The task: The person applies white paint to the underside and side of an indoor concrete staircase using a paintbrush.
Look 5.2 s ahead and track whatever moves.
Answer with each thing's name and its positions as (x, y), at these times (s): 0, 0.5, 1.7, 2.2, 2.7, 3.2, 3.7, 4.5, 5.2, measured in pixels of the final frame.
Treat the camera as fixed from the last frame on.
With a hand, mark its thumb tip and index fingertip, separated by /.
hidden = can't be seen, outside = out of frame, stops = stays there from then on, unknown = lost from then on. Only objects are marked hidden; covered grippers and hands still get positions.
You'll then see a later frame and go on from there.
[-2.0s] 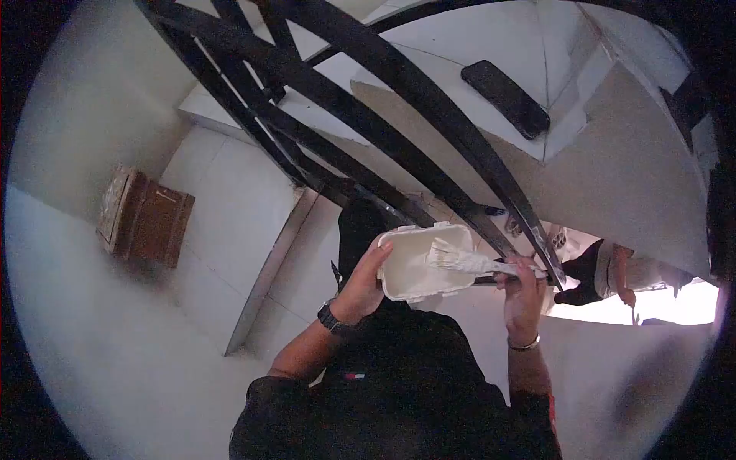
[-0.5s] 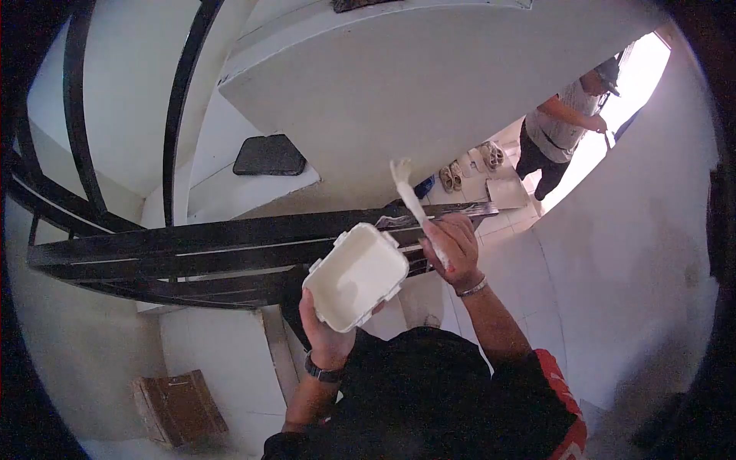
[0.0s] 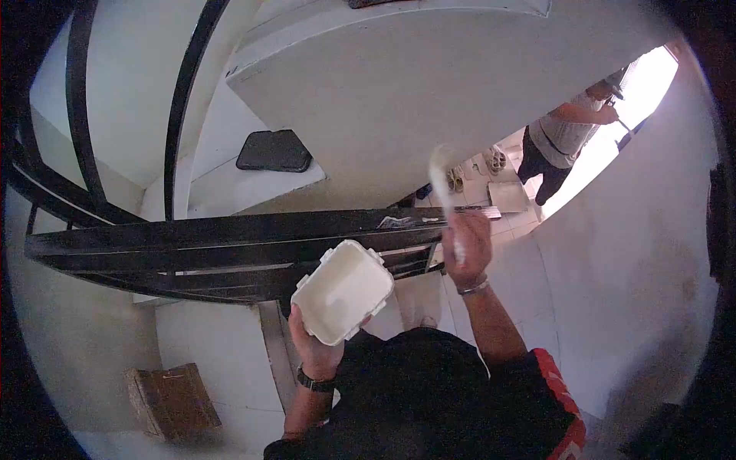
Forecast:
white plastic paint container: (343, 292) (340, 306) (336, 302) (339, 307) (333, 308) (337, 307) (335, 303) (333, 305) (327, 303)
white paint-covered paintbrush: (449, 209) (453, 197) (467, 187) (450, 192) (467, 199) (397, 207) (484, 163) (474, 105) (366, 281)
left hand: (291, 305)/(315, 277) (289, 321)/(310, 293) (283, 317)/(305, 289) (287, 320)/(309, 292) (284, 324)/(304, 295) (290, 323)/(308, 296) (286, 321)/(306, 292) (283, 322)/(306, 289) (286, 307)/(308, 287)
right hand: (450, 228)/(454, 216) (459, 224)/(465, 210) (476, 208)/(477, 196) (454, 214)/(459, 203) (478, 235)/(481, 220) (405, 229)/(404, 219) (493, 197)/(490, 185) (462, 145)/(474, 128) (383, 301)/(374, 266)

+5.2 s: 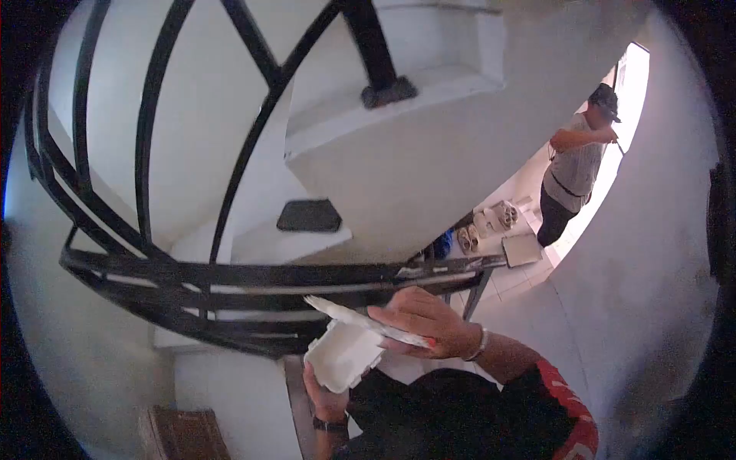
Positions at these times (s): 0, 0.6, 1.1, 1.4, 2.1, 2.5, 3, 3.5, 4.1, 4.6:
white plastic paint container: (344, 354) (367, 365) (364, 368) (366, 358) (404, 317) (394, 336) (397, 335) (388, 337) stops
white paint-covered paintbrush: (370, 324) (384, 371) (388, 370) (407, 334) (499, 256) (452, 272) (495, 248) (470, 268) (490, 245) (499, 237)
left hand: (306, 356)/(326, 340) (336, 365)/(349, 352) (332, 369)/(346, 354) (333, 361)/(346, 345) (366, 325)/(390, 306) (351, 346)/(373, 324) (351, 347)/(371, 323) (343, 352)/(359, 329) stops
right hand: (385, 342)/(376, 312) (407, 381)/(391, 375) (404, 377)/(393, 372) (432, 318)/(425, 321) (523, 270)/(514, 264) (458, 289)/(460, 278) (496, 267)/(501, 256) (483, 287)/(483, 277) (488, 266)/(491, 255) (507, 253)/(506, 243)

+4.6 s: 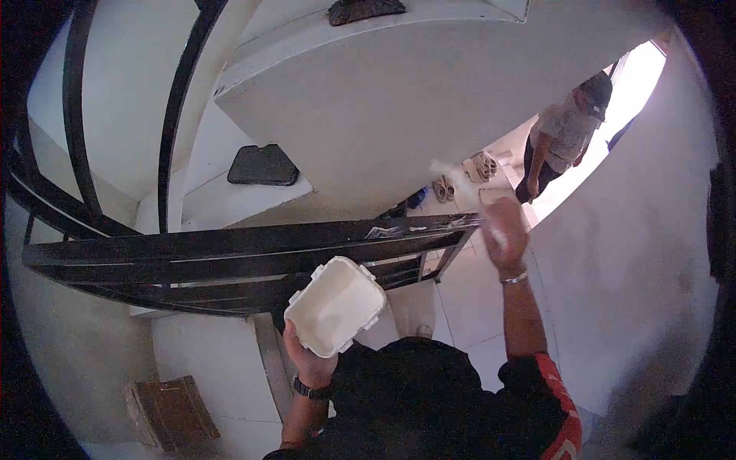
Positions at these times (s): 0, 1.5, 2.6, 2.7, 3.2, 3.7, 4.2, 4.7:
white plastic paint container: (335, 307) (332, 307) (345, 315) (346, 315) (342, 301) (389, 254) (408, 245) (526, 158)
white paint-covered paintbrush: (474, 200) (487, 174) (366, 327) (367, 327) (393, 269) (457, 218) (488, 227) (632, 77)
left hand: (284, 321)/(305, 293) (284, 324)/(304, 295) (306, 321)/(320, 300) (307, 319)/(321, 300) (305, 311)/(319, 291) (340, 259)/(371, 239) (353, 248)/(392, 225) (450, 128)/(503, 124)
right hand: (481, 222)/(482, 210) (490, 204)/(496, 197) (397, 337)/(374, 335) (397, 336)/(375, 333) (434, 249)/(422, 254) (494, 225)/(482, 235) (526, 243)/(514, 237) (661, 121)/(652, 109)

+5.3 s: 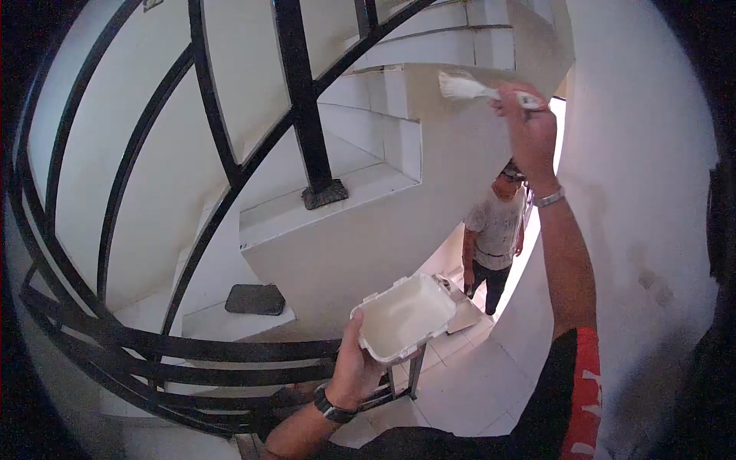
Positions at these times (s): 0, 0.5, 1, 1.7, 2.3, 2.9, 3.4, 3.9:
white plastic paint container: (404, 317) (386, 355) (376, 366) (364, 372) (353, 376) stops
white paint-covered paintbrush: (489, 93) (481, 105) (517, 99) (508, 99) (463, 116) (470, 124) (479, 96) (519, 87)
left hand: (359, 309)/(395, 301) (338, 352)/(368, 342) (332, 363)/(357, 354) (323, 369)/(349, 361) (313, 372)/(340, 363) (312, 377)/(337, 367) (312, 374)/(338, 365) (313, 373)/(341, 362)
right hand: (503, 91)/(498, 91) (485, 108)/(488, 103) (540, 102)/(536, 102) (533, 104)/(526, 100) (482, 115)/(477, 109) (482, 122)/(478, 119) (481, 97)/(488, 92) (533, 83)/(531, 82)

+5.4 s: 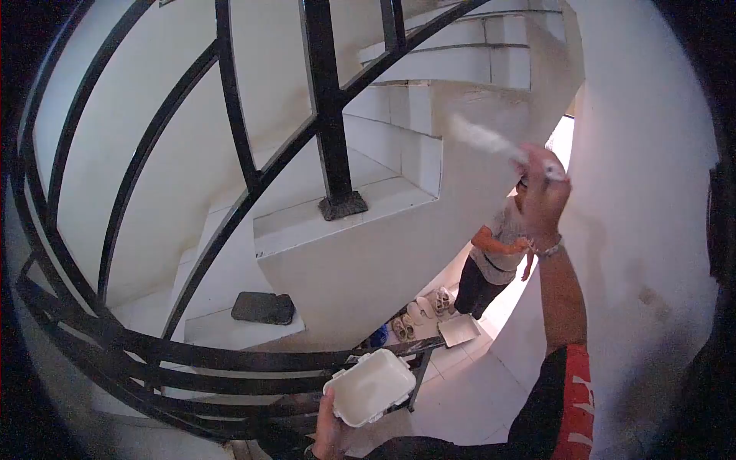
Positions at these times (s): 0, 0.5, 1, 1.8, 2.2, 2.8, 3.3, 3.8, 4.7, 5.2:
white plastic paint container: (370, 388) (370, 389) (371, 389) (371, 389) (370, 390) (369, 390) (370, 389) (370, 391) (356, 400) (358, 381)
white paint-covered paintbrush: (509, 149) (491, 161) (514, 128) (481, 132) (521, 133) (536, 125) (515, 133) (465, 189) (385, 396) (397, 343)
left hand: (341, 385)/(350, 375) (329, 390)/(353, 378) (329, 391)/(351, 378) (329, 389)/(351, 379) (328, 389)/(352, 378) (327, 392)/(350, 379) (327, 389)/(350, 377) (328, 391)/(353, 379) (315, 407)/(327, 390) (318, 390)/(330, 375)
right hand: (530, 154)/(524, 147) (505, 158)/(499, 155) (518, 127)/(518, 126) (501, 130)/(496, 127) (527, 135)/(527, 131) (541, 127)/(541, 125) (527, 133)/(520, 129) (472, 198)/(474, 188) (422, 393)/(388, 403) (421, 322)/(413, 328)

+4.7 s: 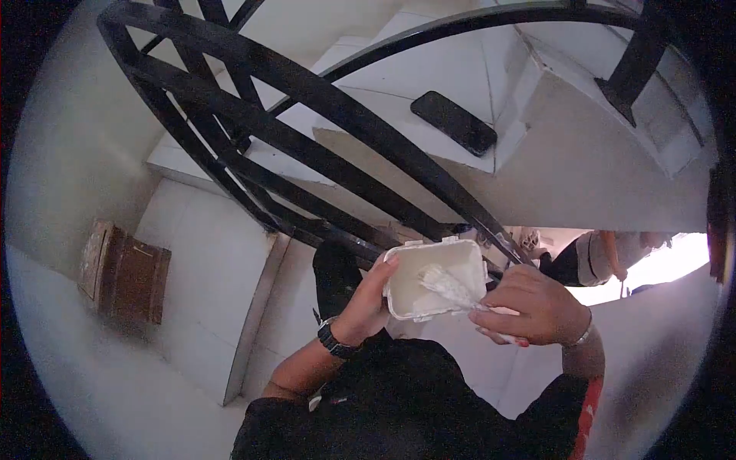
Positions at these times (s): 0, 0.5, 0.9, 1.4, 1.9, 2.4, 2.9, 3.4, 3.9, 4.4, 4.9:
white plastic paint container: (434, 279) (450, 263) (510, 203) (567, 205) (565, 211) (552, 202) (533, 222) (536, 225) (539, 225) (534, 223) (534, 221)
white paint-covered paintbrush: (471, 304) (509, 260) (555, 211) (691, 198) hidden hidden hidden hidden hidden hidden hidden
left hand: (395, 257)/(415, 248) (411, 243)/(429, 236) (474, 174)/(497, 183) (533, 167)/(559, 186) (538, 177)/(559, 193) (523, 176)/(541, 184) (503, 196)/(520, 200) (507, 197)/(523, 203) (511, 198)/(527, 203) (504, 197)/(521, 203) (504, 195)/(521, 200)
right hand: (497, 329)/(472, 314) (542, 263)/(530, 260) (586, 225)/(578, 222) (695, 236)/(691, 231) unknown

